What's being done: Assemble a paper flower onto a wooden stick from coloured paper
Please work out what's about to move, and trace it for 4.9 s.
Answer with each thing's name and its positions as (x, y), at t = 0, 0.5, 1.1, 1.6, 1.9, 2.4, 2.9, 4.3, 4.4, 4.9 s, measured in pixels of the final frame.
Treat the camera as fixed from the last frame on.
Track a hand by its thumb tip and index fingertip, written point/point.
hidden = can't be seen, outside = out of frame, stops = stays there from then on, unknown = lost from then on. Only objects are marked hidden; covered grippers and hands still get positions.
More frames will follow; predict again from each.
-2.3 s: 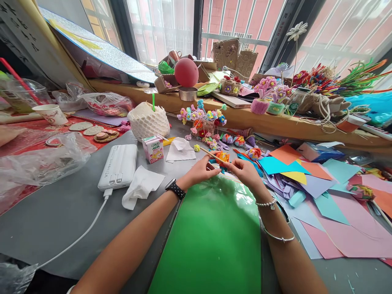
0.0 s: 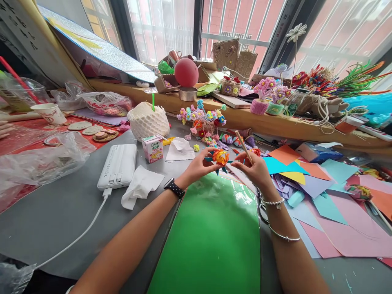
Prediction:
orange paper flower with blue leaves: (220, 158) (223, 160) (224, 163) (221, 157) (220, 155) (226, 152) (218, 161) (216, 167) (216, 169) (221, 174)
thin wooden stick: (244, 147) (235, 157) (234, 157) (241, 155) (244, 155) (248, 151) (220, 169) (215, 174) (214, 176) (243, 155)
left hand: (222, 167)/(219, 152) (223, 172)/(223, 152) (223, 171)/(224, 157) (221, 162)/(219, 152) (217, 154)/(218, 153) (220, 159)/(218, 155) (219, 161)/(217, 159) (217, 159)/(216, 159) (217, 160)/(217, 160) (220, 163)/(219, 163)
right hand: (230, 164)/(235, 162) (224, 172)/(224, 152) (224, 171)/(224, 159) (230, 163)/(229, 156) (231, 161)/(230, 156) (233, 158)/(235, 159) (216, 169)/(219, 168) (214, 171)/(215, 172) (213, 173)/(214, 173) (227, 164)/(227, 159)

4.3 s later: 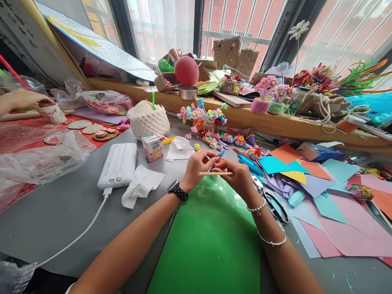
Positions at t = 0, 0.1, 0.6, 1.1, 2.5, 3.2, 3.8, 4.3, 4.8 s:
orange paper flower with blue leaves: (217, 166) (216, 168) (222, 173) (222, 177) (222, 180) stops
thin wooden stick: (216, 173) (214, 176) (244, 154) (241, 155) (240, 155) (236, 150) (236, 152) stops
left hand: (217, 158)/(217, 158) (218, 159)/(217, 159) (221, 162)/(219, 163) (222, 165)/(221, 165) (224, 167)/(221, 167) (224, 170)/(222, 167) stops
right hand: (214, 170)/(216, 171) (213, 172)/(214, 172) (228, 163)/(227, 158) (225, 166)/(227, 164) (223, 169)/(227, 166) (223, 167)/(227, 167) (224, 170)/(226, 168) stops

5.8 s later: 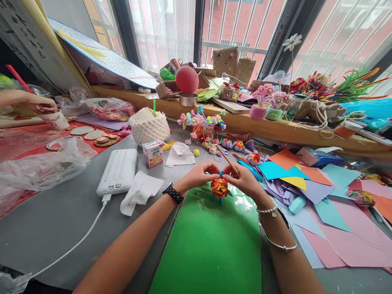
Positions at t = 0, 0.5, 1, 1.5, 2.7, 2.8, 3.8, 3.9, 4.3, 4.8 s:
orange paper flower with blue leaves: (219, 187) (220, 186) (219, 187) (218, 186) (221, 172) stops
thin wooden stick: (228, 160) (226, 159) (219, 163) (216, 165) (226, 158) (225, 159) (233, 156) (236, 154) stops
left hand: (221, 177)/(219, 175) (221, 177)/(217, 175) (219, 176)/(217, 176) (218, 175)/(218, 176) (227, 183)/(227, 167) (227, 182)/(227, 169) (227, 176)/(225, 168) (226, 174)/(224, 165) (225, 171)/(224, 167) (229, 189)/(225, 163)
right hand: (223, 177)/(225, 175) (224, 176)/(225, 175) (225, 177)/(224, 176) (223, 176)/(224, 177) (229, 168)/(225, 166) (229, 168)/(225, 166) (230, 170)/(225, 166) stops

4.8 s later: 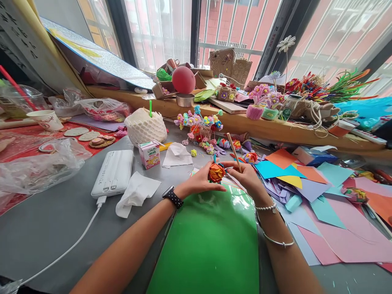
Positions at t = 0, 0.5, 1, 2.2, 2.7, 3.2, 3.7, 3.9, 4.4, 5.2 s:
orange paper flower with blue leaves: (216, 172) (215, 166) (215, 166) (211, 158) (214, 164) (221, 161) (217, 158) (216, 156) (216, 158) (215, 162)
thin wooden stick: (235, 155) (240, 154) (239, 160) (216, 167) (217, 163) (230, 157) (235, 158) (235, 156) (233, 157) (222, 162)
left hand: (226, 189)/(222, 163) (223, 177)/(220, 155) (222, 177)/(221, 155) (216, 168)/(212, 152) (217, 174)/(210, 155) (219, 169)/(220, 168) (217, 170)/(217, 165) (218, 172)/(216, 163) (220, 171)/(217, 161) (222, 174)/(216, 157)
right hand: (227, 171)/(219, 165) (228, 166)/(222, 160) (229, 167)/(221, 162) (220, 170)/(218, 169) (217, 170)/(221, 168) (224, 163)/(224, 163) (222, 164)/(222, 165) stops

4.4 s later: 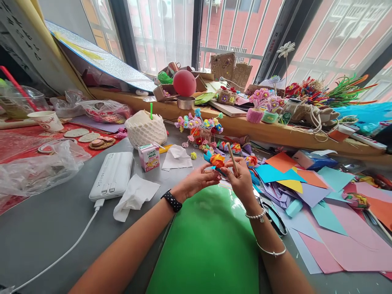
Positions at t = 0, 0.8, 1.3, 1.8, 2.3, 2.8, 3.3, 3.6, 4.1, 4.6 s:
thin wooden stick: (233, 160) (222, 165) (219, 167) (219, 168) (211, 163) (208, 170) (205, 167) (201, 161) (201, 162) (204, 165)
left hand: (220, 174)/(218, 164) (222, 177)/(216, 160) (222, 177)/(216, 161) (221, 174)/(214, 160) (219, 174)/(213, 160) (221, 177)/(215, 162) (219, 176)/(217, 163) (210, 163)/(203, 153) (212, 173)/(213, 173) (214, 174)/(212, 175)
right hand: (223, 167)/(223, 168) (222, 169)/(220, 169) (221, 170)/(219, 171) (221, 172)/(218, 171) (222, 170)/(217, 172) (221, 175)/(218, 174) (220, 171)/(216, 172) (222, 170)/(219, 169) (217, 174)/(215, 174) (216, 174)/(216, 177)

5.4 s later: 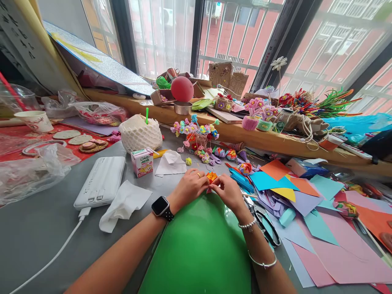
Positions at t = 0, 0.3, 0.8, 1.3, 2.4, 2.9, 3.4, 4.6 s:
orange paper flower with blue leaves: (211, 178) (212, 178) (213, 178) (216, 172) (207, 173) (206, 172) (205, 171) (202, 171)
thin wooden stick: hidden hidden (201, 176) (207, 173) (196, 183) (197, 183) (203, 183) (220, 203)
left hand: (210, 186)/(208, 186) (210, 186)/(208, 186) (209, 184)/(208, 186) (194, 160)/(199, 166) (204, 170)/(211, 173) (204, 171)/(210, 172) (203, 169)/(209, 168) (199, 165)/(204, 168)
right hand: (210, 185)/(212, 189) (211, 186)/(212, 189) (211, 185)/(211, 189) (217, 177)/(217, 180) (210, 184)/(209, 183) (210, 183)/(209, 182) (210, 183)/(212, 179) (212, 188)/(210, 175)

